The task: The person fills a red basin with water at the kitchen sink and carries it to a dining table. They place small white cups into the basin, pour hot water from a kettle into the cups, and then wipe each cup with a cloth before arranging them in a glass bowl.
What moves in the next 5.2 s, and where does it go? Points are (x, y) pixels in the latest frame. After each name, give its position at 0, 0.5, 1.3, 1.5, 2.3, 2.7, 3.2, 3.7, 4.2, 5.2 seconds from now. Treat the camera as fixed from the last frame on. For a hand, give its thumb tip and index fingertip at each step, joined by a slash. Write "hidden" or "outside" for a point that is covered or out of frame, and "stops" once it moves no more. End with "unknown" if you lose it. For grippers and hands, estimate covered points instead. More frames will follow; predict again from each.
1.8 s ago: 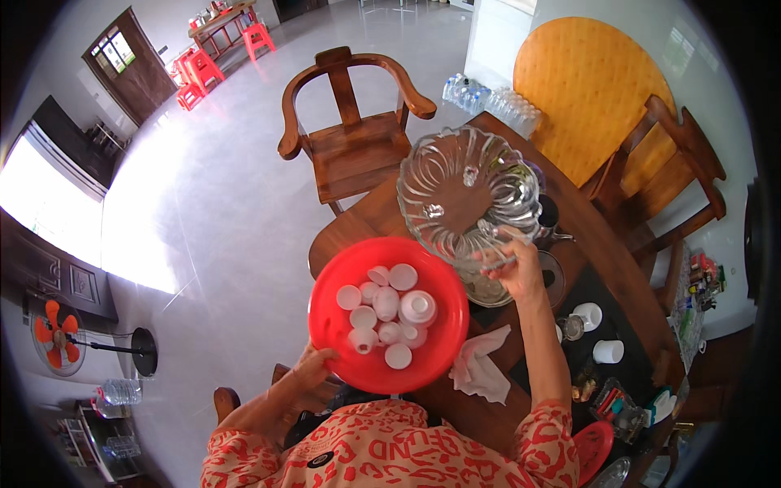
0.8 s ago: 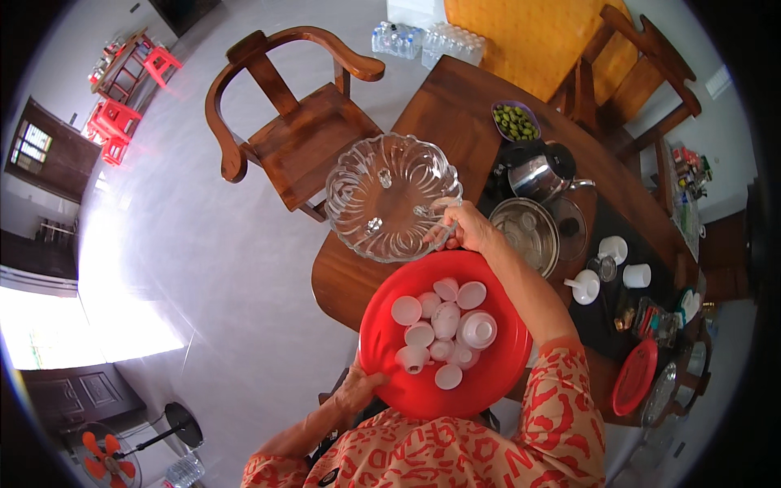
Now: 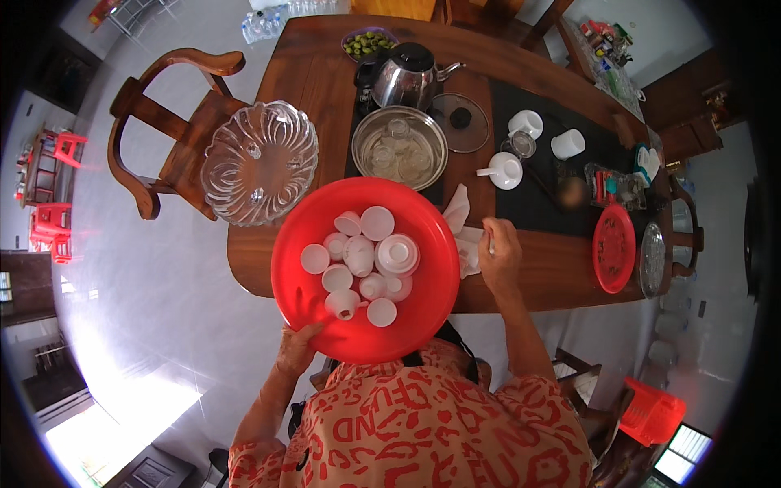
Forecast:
white cloth: (465, 234) (511, 221) (392, 221) (393, 222) (391, 216) (399, 209) (373, 226) (331, 258) (368, 229) (383, 230)
small white cup: (348, 223) (348, 223) (348, 223) (348, 223) (366, 230) (374, 234) (337, 245) (323, 260) (328, 251) (330, 256)
left hand: (322, 326)/(320, 303) (300, 317)/(269, 301) (351, 264)/(352, 247) (353, 261)/(353, 241) (367, 234)/(370, 229) (366, 237)/(361, 232) (344, 228)/(346, 226) (344, 222)/(348, 213) (326, 232)/(333, 227) (328, 233)/(340, 225)
right hand: (477, 238)/(477, 226) (515, 241)/(515, 228) (392, 240)/(385, 229) (384, 242)/(383, 232) (376, 227)/(377, 216) (391, 216)/(395, 198) (378, 238)/(369, 226) (344, 249)/(341, 227) (381, 233)/(370, 213) (395, 219)/(388, 203)

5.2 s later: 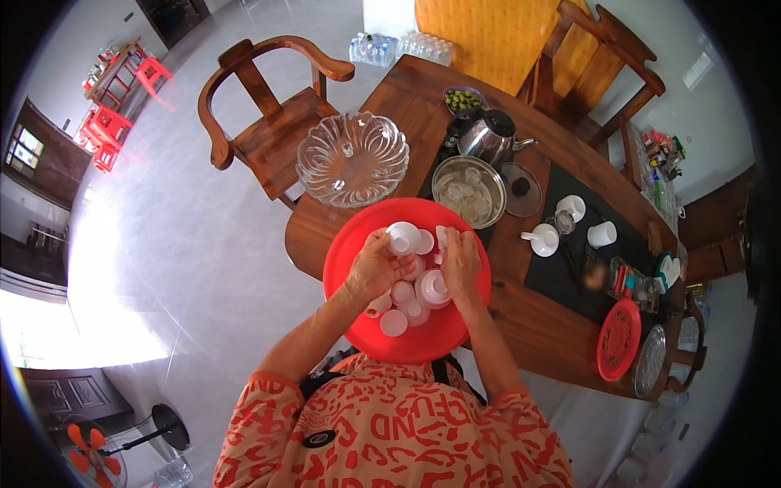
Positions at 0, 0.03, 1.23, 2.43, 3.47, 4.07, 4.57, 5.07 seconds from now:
white cloth: (442, 242) (441, 241) (414, 261) (432, 268) (404, 256) (445, 253) (400, 255) (417, 235)
small white cup: (403, 238) (402, 238) (402, 251) (377, 255) (394, 258) (385, 255) (395, 260) (407, 257)
left hand: (391, 235)/(402, 233) (388, 233)/(399, 232) (395, 231)/(422, 231) (362, 238)/(386, 238) (387, 247)/(408, 245) (381, 249)/(389, 242) (399, 239)/(410, 237) (414, 245)/(421, 243)
right hand: (445, 246)/(445, 230) (449, 247)/(448, 231) (418, 275)/(416, 256) (434, 273)/(421, 259) (403, 260)/(398, 242) (447, 265)/(445, 254) (409, 272)/(398, 250) (422, 249)/(410, 227)

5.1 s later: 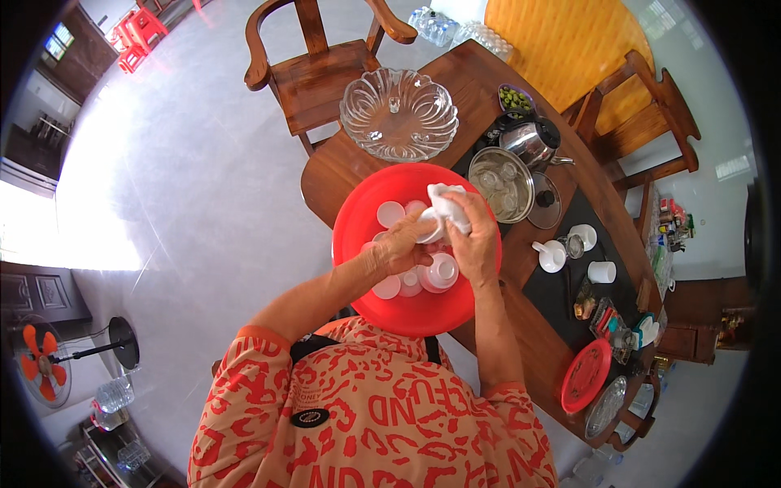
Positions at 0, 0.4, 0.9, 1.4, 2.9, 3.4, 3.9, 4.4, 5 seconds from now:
white cloth: (448, 206) (433, 224) (436, 225) (441, 260) hidden (436, 230) (433, 215) (433, 227) (440, 223)
small white cup: (428, 226) (429, 208) (432, 218) (440, 222) (395, 128) stops
small white cup: (447, 216) (447, 216) (447, 216) (447, 216) (436, 220) (438, 220) (426, 210) (425, 220) (403, 212)
left hand: (438, 216)/(443, 216) (432, 216)/(436, 210) (426, 216)/(438, 206) (439, 235)/(448, 206) (421, 217)/(425, 209) (432, 207)/(438, 226) (421, 189)/(442, 218) (423, 206)/(428, 223) (395, 197)/(414, 204)
right hand: (447, 222)/(445, 195) (430, 239)/(431, 217) (437, 237)/(438, 212) (439, 268)/(437, 245) (428, 227)/(443, 216) (430, 239)/(437, 221) (438, 235)/(437, 205) (429, 241)/(421, 215) (442, 238)/(441, 215)

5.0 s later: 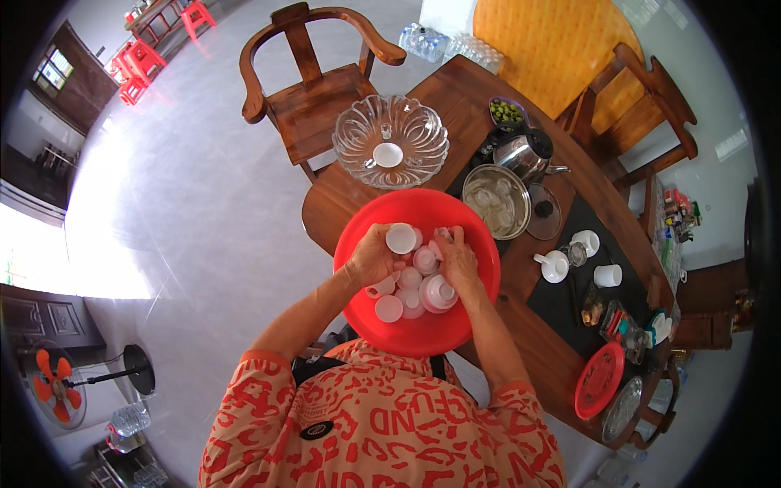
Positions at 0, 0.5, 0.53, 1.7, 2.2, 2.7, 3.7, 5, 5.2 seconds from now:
white cloth: (439, 244) (415, 242) (416, 239) (430, 258) (442, 220) (436, 243) (456, 257) (463, 263) (461, 273)
small white cup: (400, 238) (404, 239) (405, 239) (406, 229) (422, 240) (420, 223) (418, 214) (384, 254) (384, 254)
left hand: (392, 223)/(411, 229) (407, 224)/(427, 226) (411, 223)/(430, 225) (407, 226)/(415, 228) (427, 225)/(445, 226) (427, 221)/(441, 223) (408, 206)/(406, 201) (383, 168)/(368, 165) (377, 166)/(366, 159)
right hand: (443, 258)/(441, 236) (414, 252)/(414, 230) (415, 248)/(416, 226) (427, 269)/(427, 247) (438, 233)/(439, 209) (432, 246)/(437, 224) (450, 260)/(455, 244) (460, 267)/(464, 250) (460, 280)/(463, 260)

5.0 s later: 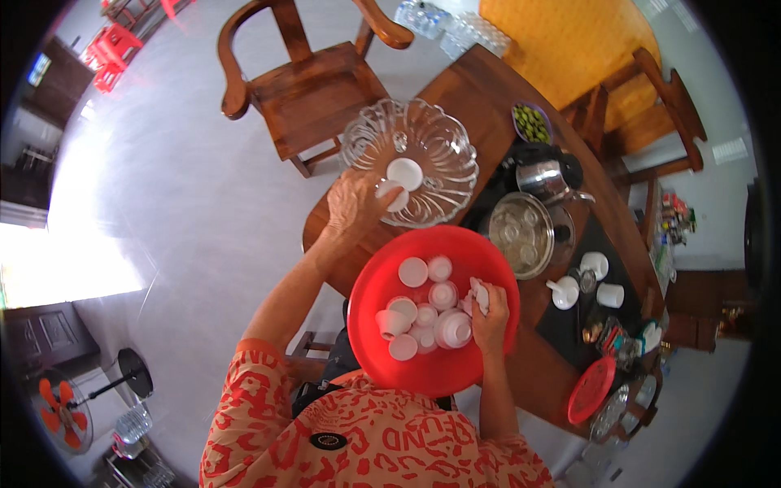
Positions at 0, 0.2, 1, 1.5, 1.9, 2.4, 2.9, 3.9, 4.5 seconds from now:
clear glass bowl: (409, 162) (408, 163) (406, 211) (405, 243) (408, 261) stops
red plastic basin: (433, 310) (433, 311) (471, 335) (499, 335) (514, 338) stops
white cloth: (480, 295) (475, 304) (511, 328) (535, 326) (537, 313) (507, 304) (525, 346) (506, 315) (499, 323)
small white cup: (412, 272) (412, 272) (412, 272) (412, 272) (412, 272) (504, 305) (495, 323) stops
left hand: (397, 192)/(379, 185) (391, 189)/(377, 179) (379, 259)/(378, 240) (382, 296)/(380, 284) (403, 316)/(401, 298) (484, 332)/(485, 319) (492, 309)/(504, 324) (495, 313)/(502, 306) (492, 313)/(498, 304)
right hand: (476, 299)/(481, 282) (474, 310)/(479, 292) (505, 336)/(515, 318) (528, 333)/(538, 316) (533, 322)/(542, 306) (502, 315)/(500, 305) (526, 348)/(526, 326) (505, 328)/(510, 311) (500, 331)/(502, 317)

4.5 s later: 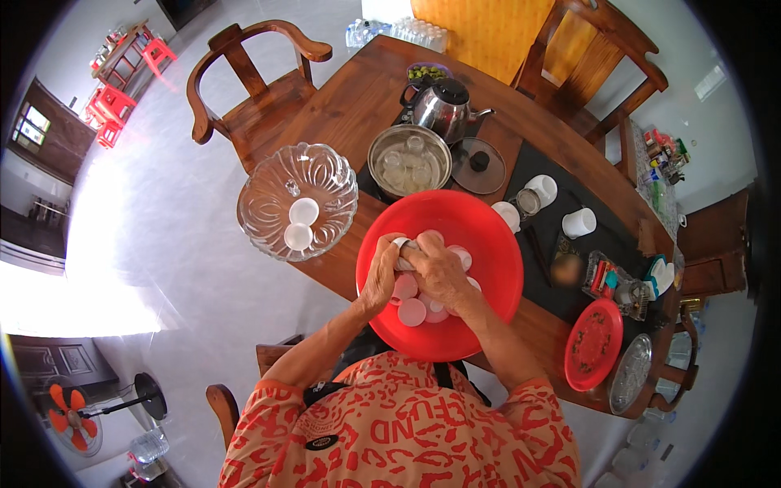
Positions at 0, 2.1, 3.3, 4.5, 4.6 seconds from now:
white cloth: (409, 255) (425, 253) (443, 233) (421, 249) (422, 248)
small white cup: (403, 253) (403, 246) (422, 231) stops
left hand: (389, 241)/(405, 237) (398, 241)/(403, 230) (421, 228)/(435, 227) (404, 236)/(419, 222) (405, 235)/(420, 220)
right hand: (415, 266)/(407, 246) (420, 239)/(419, 229) (446, 246)/(442, 220) (421, 262)/(413, 242) (422, 254)/(414, 234)

